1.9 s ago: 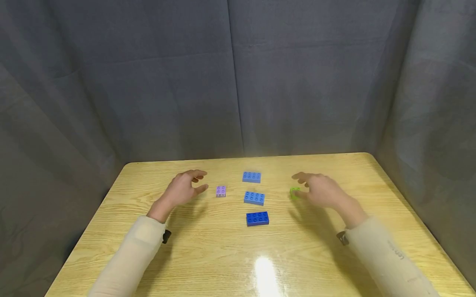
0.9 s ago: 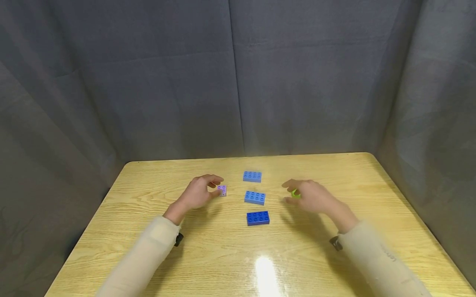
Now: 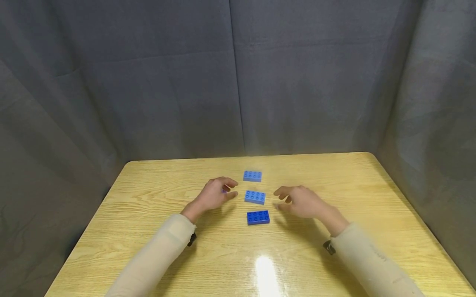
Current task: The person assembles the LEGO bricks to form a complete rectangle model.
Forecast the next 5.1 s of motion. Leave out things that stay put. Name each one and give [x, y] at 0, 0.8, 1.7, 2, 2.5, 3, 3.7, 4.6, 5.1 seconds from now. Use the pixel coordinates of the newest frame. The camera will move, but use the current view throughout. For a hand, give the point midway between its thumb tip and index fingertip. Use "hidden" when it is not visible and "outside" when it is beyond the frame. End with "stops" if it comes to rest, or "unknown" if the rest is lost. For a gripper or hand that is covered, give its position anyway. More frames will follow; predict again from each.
light blue 2x4 LEGO brick: [255, 197] [255, 197] [255, 197] [256, 198] [254, 198] [249, 200] [247, 204] stops
dark blue 2x4 LEGO brick: [258, 218] [258, 218] [258, 218] [258, 217] [259, 216] [266, 212] [268, 205] stops
left hand: [239, 187] [245, 189] [248, 190] [249, 192] [247, 194] [242, 196] [240, 200] stops
right hand: [274, 197] [269, 204] [264, 211] [265, 213] [266, 213] [273, 208] [274, 203] [273, 201] [272, 191]

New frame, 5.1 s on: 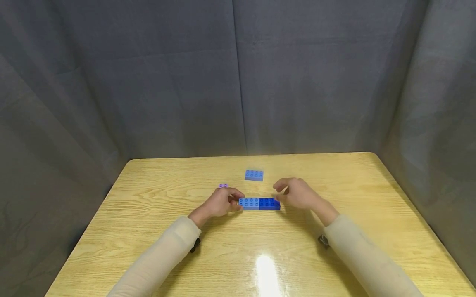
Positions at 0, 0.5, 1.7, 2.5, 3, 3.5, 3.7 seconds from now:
right hand: [273, 191] [270, 182] [264, 172] [261, 171] [260, 171] stops

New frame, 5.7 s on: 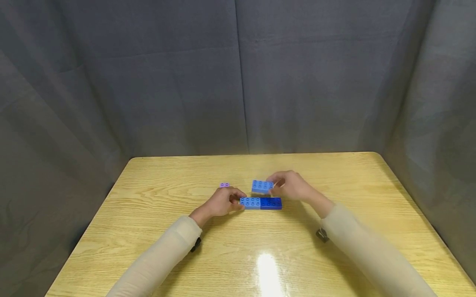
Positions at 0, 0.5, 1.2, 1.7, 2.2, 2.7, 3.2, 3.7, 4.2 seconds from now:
light blue 2x4 LEGO brick: [263, 186] [262, 193] [260, 198] stops
right hand: [267, 185] [266, 192] [264, 196] stops

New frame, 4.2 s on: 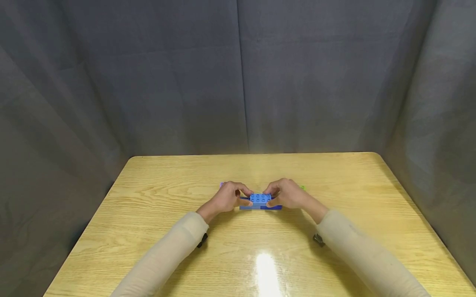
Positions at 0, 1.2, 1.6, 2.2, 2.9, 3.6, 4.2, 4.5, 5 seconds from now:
right hand: [265, 198] [264, 198] [265, 198] [267, 194] [279, 186] [292, 183] [296, 184] stops

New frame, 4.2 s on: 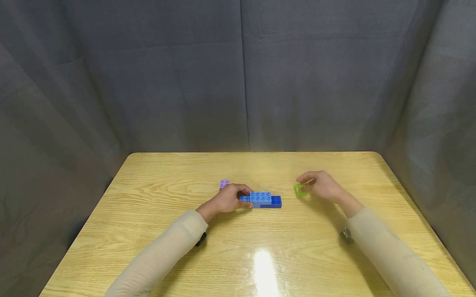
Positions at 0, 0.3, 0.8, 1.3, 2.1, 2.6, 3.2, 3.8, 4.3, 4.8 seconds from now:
lime green 2x2 LEGO brick: [300, 191] [300, 190] [300, 189] [298, 190] [287, 191] [279, 195] [277, 197] stops
right hand: [296, 183] [296, 185] [297, 187] [295, 186] [284, 187] [276, 192] [273, 194] stops

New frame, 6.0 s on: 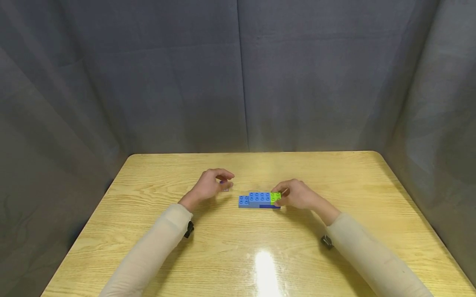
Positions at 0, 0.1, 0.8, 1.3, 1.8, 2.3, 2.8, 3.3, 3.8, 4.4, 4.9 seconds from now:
purple 2x2 LEGO brick: [225, 185] [225, 185] [224, 187] [224, 187] [223, 188] [232, 189] [240, 195] [243, 197] stops
left hand: [235, 179] [232, 178] [229, 183] [229, 185] [228, 186] [236, 187] [244, 192] [247, 194] stops

